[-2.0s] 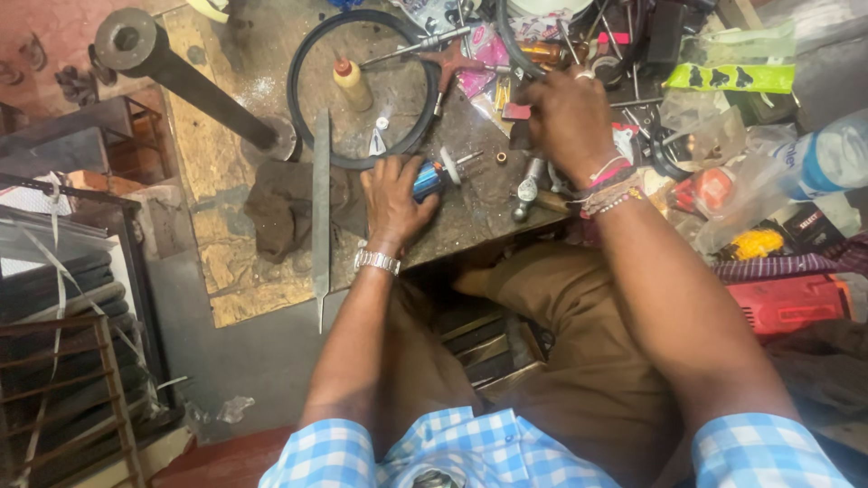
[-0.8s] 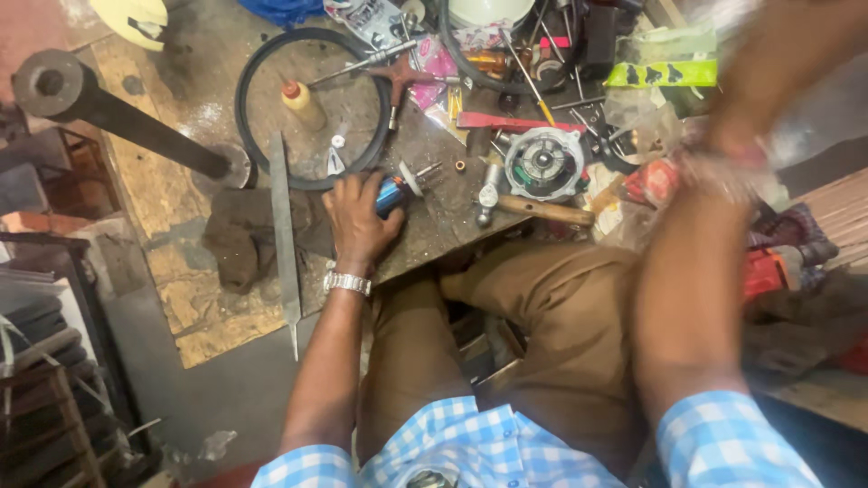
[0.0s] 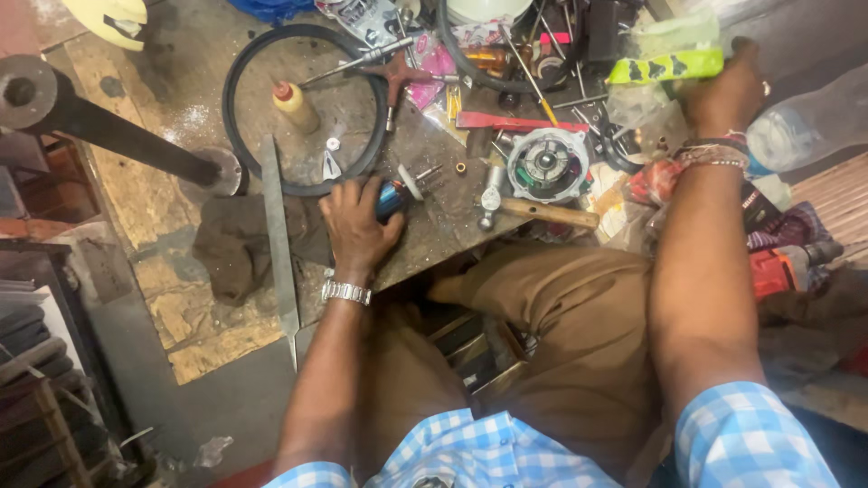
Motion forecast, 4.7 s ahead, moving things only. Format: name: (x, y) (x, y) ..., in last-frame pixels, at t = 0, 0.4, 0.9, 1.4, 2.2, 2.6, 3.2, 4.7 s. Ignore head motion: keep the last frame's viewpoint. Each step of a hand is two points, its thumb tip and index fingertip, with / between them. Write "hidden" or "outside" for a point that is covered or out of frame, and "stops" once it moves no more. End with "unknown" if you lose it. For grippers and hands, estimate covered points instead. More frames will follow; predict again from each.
small hinged box of washers: hidden (714, 50) (438, 120) (418, 133) (440, 128) stops
small dark case: hidden hidden hidden hidden (503, 98) (727, 63) (684, 61) outside
left hand: (398, 215)/(378, 178) (397, 215)/(377, 178) (392, 217)/(377, 180) (392, 217)/(379, 182) (395, 214)/(379, 176) (399, 216)/(384, 178) (398, 215)/(383, 178) (397, 210)/(392, 163)
right hand: (680, 85)/(730, 49) (700, 60)/(776, 12) (453, 140)/(452, 76) (432, 153)/(420, 132) (517, 110)/(522, 102) (692, 55)/(710, 55) (663, 70)/(675, 61) outside

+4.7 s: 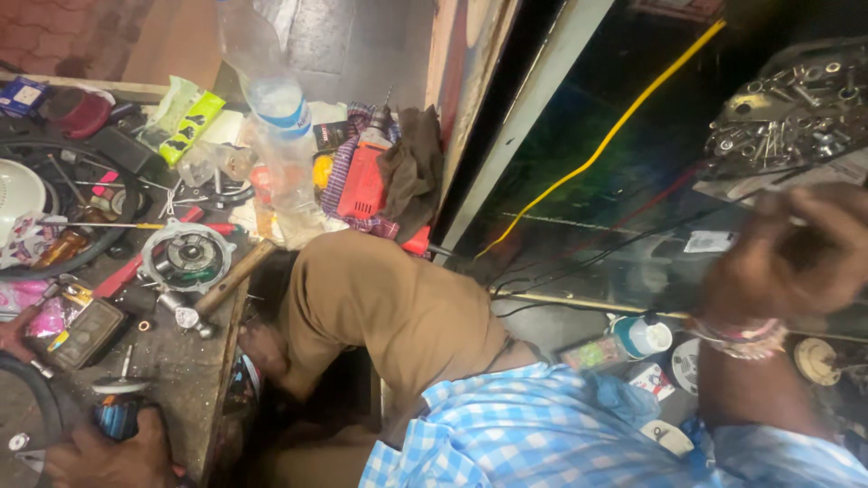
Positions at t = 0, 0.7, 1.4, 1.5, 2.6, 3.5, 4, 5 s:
small hinged box of washers: (89, 333) (89, 333) (79, 352) (74, 357) (64, 368) (54, 371) (47, 373) (27, 384)
left hand: (144, 424)/(76, 409) (157, 401)/(95, 399) (143, 427)/(86, 424) stops
right hand: (772, 196)/(788, 195) (384, 226)/(379, 200) (125, 345)/(54, 337) (127, 350)/(60, 335) (102, 338)/(91, 345) (120, 325)/(117, 336) (116, 322)/(115, 327) (111, 344)/(97, 351)

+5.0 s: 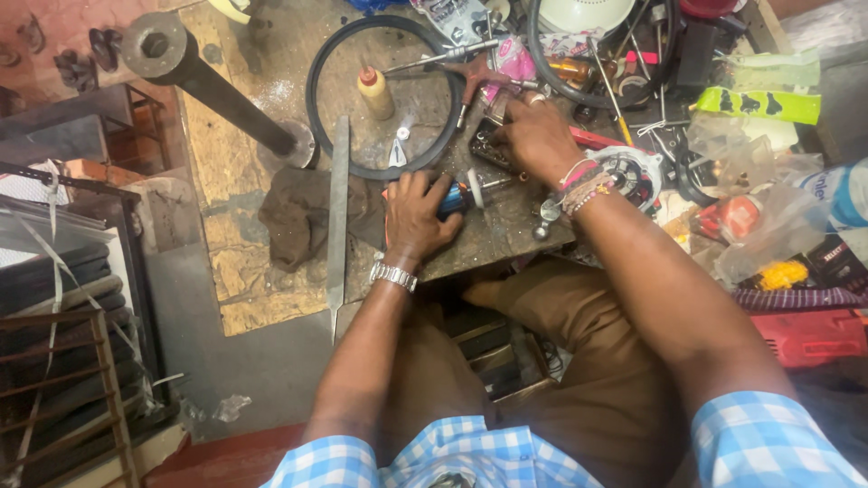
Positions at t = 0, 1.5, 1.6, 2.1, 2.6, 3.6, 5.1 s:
right hand: (506, 148)/(496, 142) (518, 151)/(511, 131) (519, 149)/(510, 129) (518, 146)/(516, 139) (512, 171)/(505, 158) (503, 193)/(494, 177) (533, 139)/(522, 145)

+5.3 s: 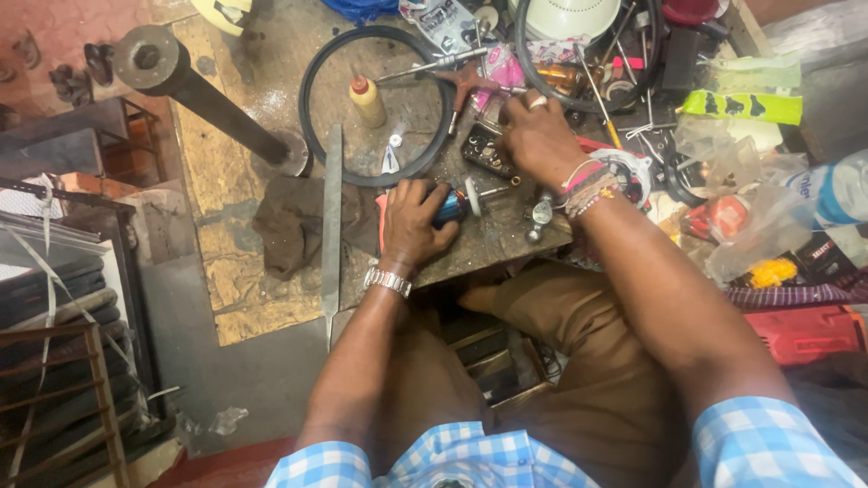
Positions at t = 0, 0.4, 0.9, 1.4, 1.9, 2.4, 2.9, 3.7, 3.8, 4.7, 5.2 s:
blue motor armature with white fan: (454, 202) (455, 202) (455, 221) (460, 248) (461, 247) (454, 215) stops
red-handled pliers: (388, 174) (388, 174) (388, 180) (393, 218) (390, 218) (383, 186) stops
left hand: (451, 222)/(446, 188) (452, 222)/(447, 185) (453, 239)/(451, 202) (455, 265)/(456, 228) (455, 267)/(456, 229) (453, 233)/(452, 197) (452, 231)/(450, 195) stops
right hand: (510, 141)/(502, 150) (514, 146)/(505, 152) (487, 167)/(479, 152) (452, 190)/(445, 189) (452, 214)/(456, 205) (524, 144)/(518, 137) (508, 148)/(489, 152) (515, 162)/(508, 153) (513, 162)/(503, 152) (508, 163)/(498, 153) (502, 159)/(503, 146)

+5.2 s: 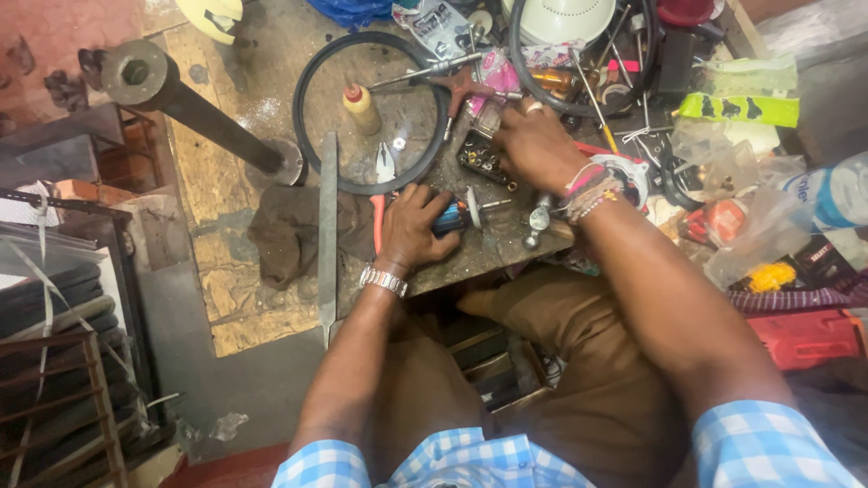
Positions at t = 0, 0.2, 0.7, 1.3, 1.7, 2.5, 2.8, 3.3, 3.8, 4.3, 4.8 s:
right hand: (502, 162)/(502, 150) (510, 156)/(506, 143) (514, 176)/(503, 163) (519, 201)/(510, 189) (515, 204)/(508, 189) (510, 205)/(509, 194) (512, 207)/(511, 193) (488, 212)/(488, 200) (490, 215)/(484, 202) (501, 201)/(492, 184) (533, 178)/(522, 167)

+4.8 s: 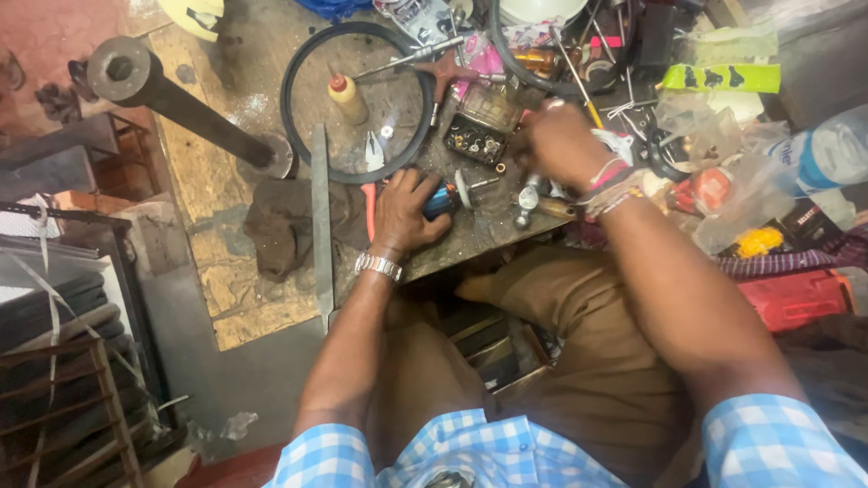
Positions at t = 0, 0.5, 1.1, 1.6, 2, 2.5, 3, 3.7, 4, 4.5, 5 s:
small brass bushing: (500, 168) (500, 168) (500, 168) (500, 168) (500, 168) (479, 183) stops
right hand: (524, 159)/(513, 148) (651, 99)/(651, 80) (717, 150)/(727, 149) (697, 121)/(708, 105) (509, 175)/(506, 161) (487, 192)/(479, 175) (486, 196)/(475, 172) (485, 193)/(484, 171) (483, 200)/(472, 168) (484, 193)/(484, 165) (478, 193)/(475, 178)

